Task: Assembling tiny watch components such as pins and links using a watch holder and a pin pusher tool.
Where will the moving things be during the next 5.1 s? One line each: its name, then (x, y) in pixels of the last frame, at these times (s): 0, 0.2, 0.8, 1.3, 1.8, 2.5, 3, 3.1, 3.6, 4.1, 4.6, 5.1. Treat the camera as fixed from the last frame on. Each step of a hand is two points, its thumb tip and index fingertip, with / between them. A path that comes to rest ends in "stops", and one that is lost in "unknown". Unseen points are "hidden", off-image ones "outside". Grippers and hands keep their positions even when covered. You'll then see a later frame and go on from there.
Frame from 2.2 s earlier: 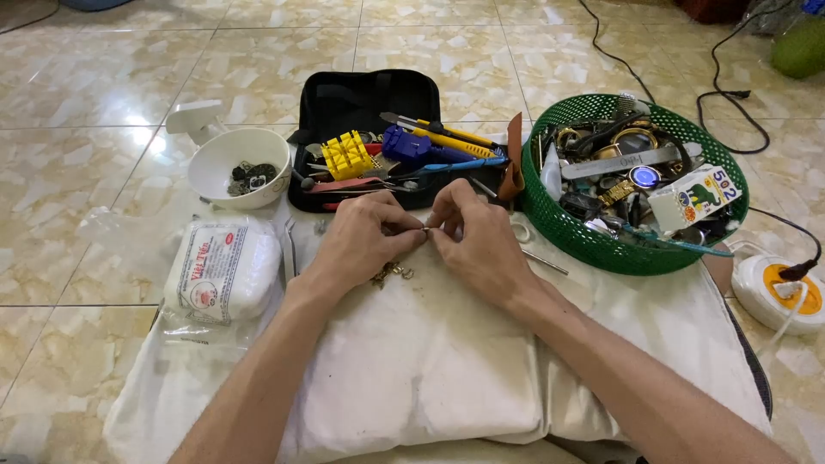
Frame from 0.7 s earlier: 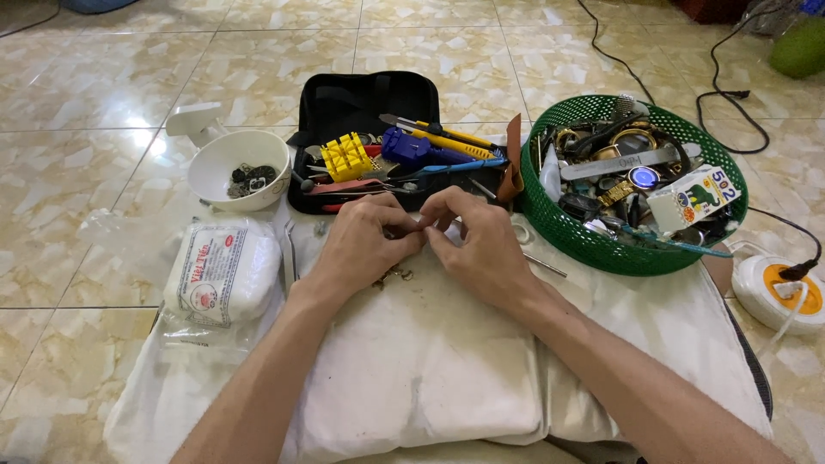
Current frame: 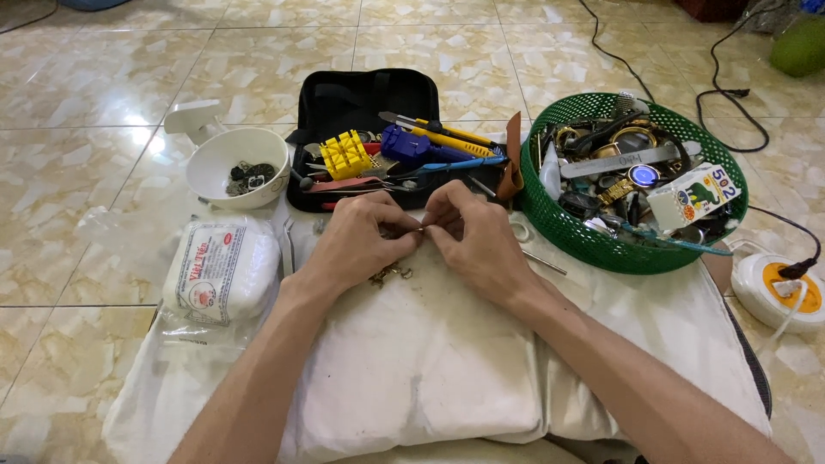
small watchmaker's hammer: (536, 259) (536, 259) (536, 259) (536, 259) (536, 259) (536, 259) (536, 259) (472, 219) (474, 213) (470, 222) stops
right hand: (432, 232)/(424, 214) (432, 233)/(426, 215) (431, 232)/(431, 213) (431, 231)/(426, 216) (427, 226)/(423, 222) (428, 228)/(417, 219) (437, 232)/(423, 228) (455, 212)/(449, 206) (474, 216)/(475, 218) (459, 218)/(451, 218) (452, 227)/(447, 223) (454, 218)/(449, 217)

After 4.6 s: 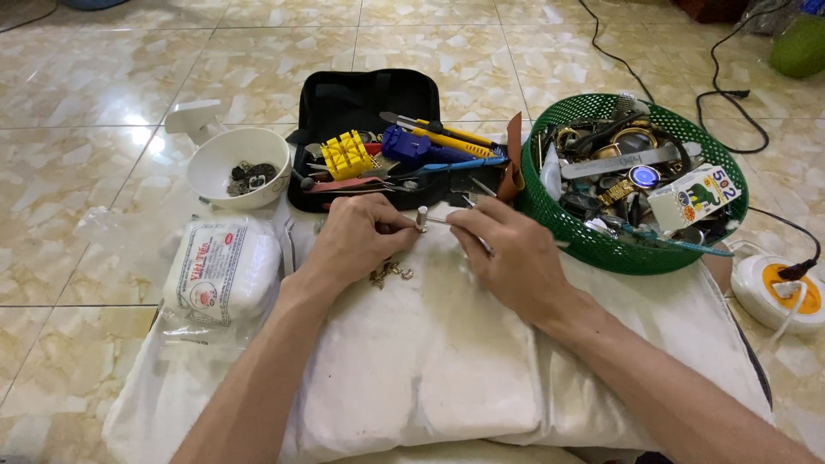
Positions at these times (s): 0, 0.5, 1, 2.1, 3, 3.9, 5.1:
small watchmaker's hammer: (472, 228) (471, 224) (470, 219) (467, 228) (468, 218) (470, 212) (470, 220)
left hand: (408, 234)/(416, 226) (409, 233)/(416, 223) (410, 233)/(416, 224) (409, 235)/(416, 223) (410, 236)/(416, 224) (410, 238)/(415, 227) (409, 214)/(419, 218)
right hand: (453, 229)/(448, 225) (455, 220)/(450, 218) (459, 214)/(449, 213) (453, 223)/(438, 220) (458, 219)/(447, 216) (466, 209)/(449, 203) (470, 222)/(460, 215)

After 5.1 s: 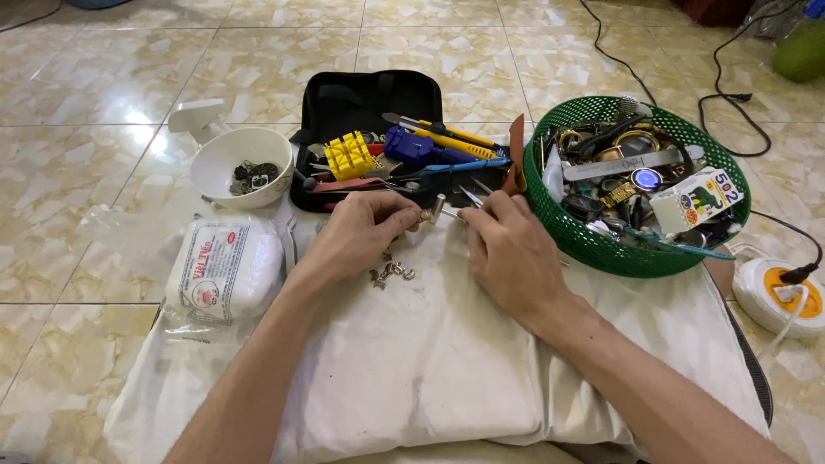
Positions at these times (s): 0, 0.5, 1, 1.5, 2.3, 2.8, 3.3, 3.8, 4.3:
gold bracelet watch: (420, 218) (423, 220) (430, 219) (434, 220) (389, 242) (390, 237) (409, 211) (403, 201) (413, 202)
small watchmaker's hammer: (472, 220) (549, 267) stops
left hand: (411, 215)/(421, 219) (414, 218)/(428, 219) (418, 221)/(424, 222) (423, 227)/(428, 220) (409, 209)/(416, 199) (408, 211)/(409, 197) (399, 186)/(394, 156) (373, 172)/(366, 154) (368, 193)/(379, 177)
right hand: (472, 222)/(462, 216) (436, 218)/(427, 204) (435, 216)/(432, 211) (434, 219)/(429, 212) (411, 285)/(411, 270) (410, 281)/(408, 266) (422, 243)/(420, 233) (436, 232)/(425, 209) (462, 216)/(475, 180)

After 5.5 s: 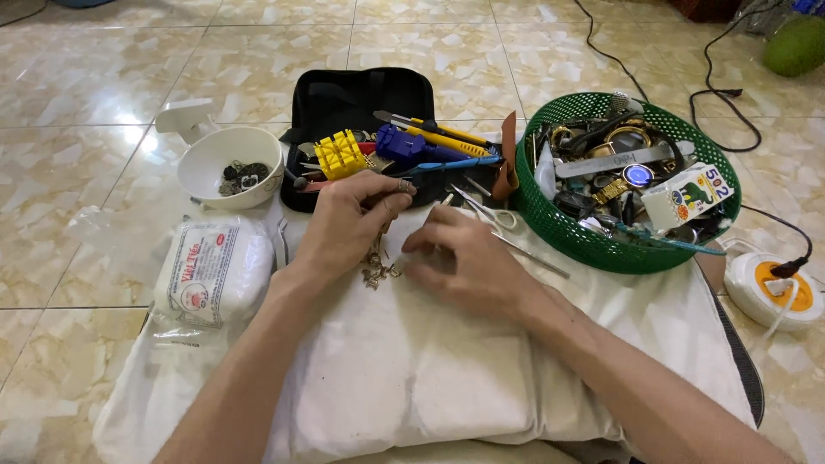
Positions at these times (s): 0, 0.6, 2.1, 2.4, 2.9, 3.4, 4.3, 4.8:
gold bracelet watch: (380, 235) (381, 220) (423, 221) (423, 222) (407, 203) (410, 216) (410, 222) (412, 223)
small metal watch link: hidden (427, 224) (434, 219) (433, 221) (425, 232) (430, 253) stops
left hand: (406, 197)/(410, 190) (408, 218)/(415, 213) (422, 224)/(429, 216) (417, 222)/(426, 214) (396, 201)/(417, 190) (406, 223)/(416, 211) (429, 227)/(434, 206) (421, 224)/(428, 218)
right hand: (407, 273)/(407, 254) (435, 236)/(427, 218) (440, 227)/(443, 201) (437, 226)/(442, 202) (432, 242)/(427, 228) (447, 233)/(434, 227) (436, 230)/(435, 219) (443, 230)/(439, 222)

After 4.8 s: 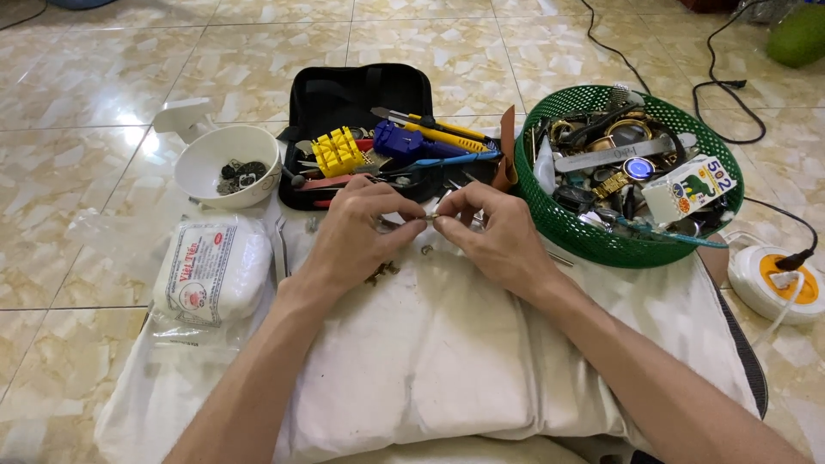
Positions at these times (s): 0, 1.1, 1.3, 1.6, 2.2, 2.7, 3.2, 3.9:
gold bracelet watch: (410, 219) (394, 232) (390, 231) (392, 234) (396, 239) (395, 185) (409, 180) (376, 209)
yellow watch band holder block: (336, 151) (342, 149) (349, 141) (428, 188) (430, 201) (440, 203) (434, 228) (430, 253)
left hand: (419, 220)/(426, 215) (351, 169)/(324, 121) (357, 156)/(337, 120) (435, 212)/(421, 167) (425, 253)/(408, 235) (398, 192)/(397, 186) (411, 190)/(408, 186) (410, 203)/(413, 199)
right hand: (442, 227)/(437, 218) (434, 236)/(426, 227) (433, 234)/(425, 225) (426, 237)/(430, 224) (426, 235)/(425, 222) (437, 231)/(445, 222) (437, 253)/(456, 253) (431, 273)/(427, 237)

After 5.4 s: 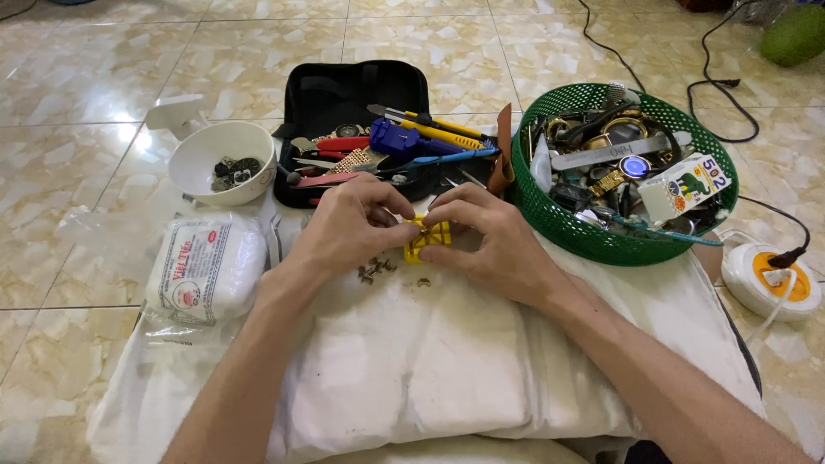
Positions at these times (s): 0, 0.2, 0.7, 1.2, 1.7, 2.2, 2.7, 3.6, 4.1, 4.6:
small watchmaker's hammer: (550, 253) (550, 253) (550, 253) (550, 253) (550, 253) (550, 253) (550, 253) (550, 253) (550, 253) (470, 216)
left hand: (412, 232)/(412, 214) (412, 233)/(412, 222) (408, 233)/(419, 228) (405, 229)/(423, 225) (399, 231)/(421, 230) (407, 231)/(408, 216) (393, 245)/(403, 237) (390, 245)/(410, 233) stops
right hand: (423, 253)/(419, 221) (423, 258)/(421, 228) (420, 259)/(418, 231) (421, 257)/(421, 229) (420, 257)/(422, 231) (423, 255)/(425, 229) (423, 257)/(429, 229) (442, 235)/(431, 225) (440, 235)/(428, 225) (455, 223)/(446, 199)

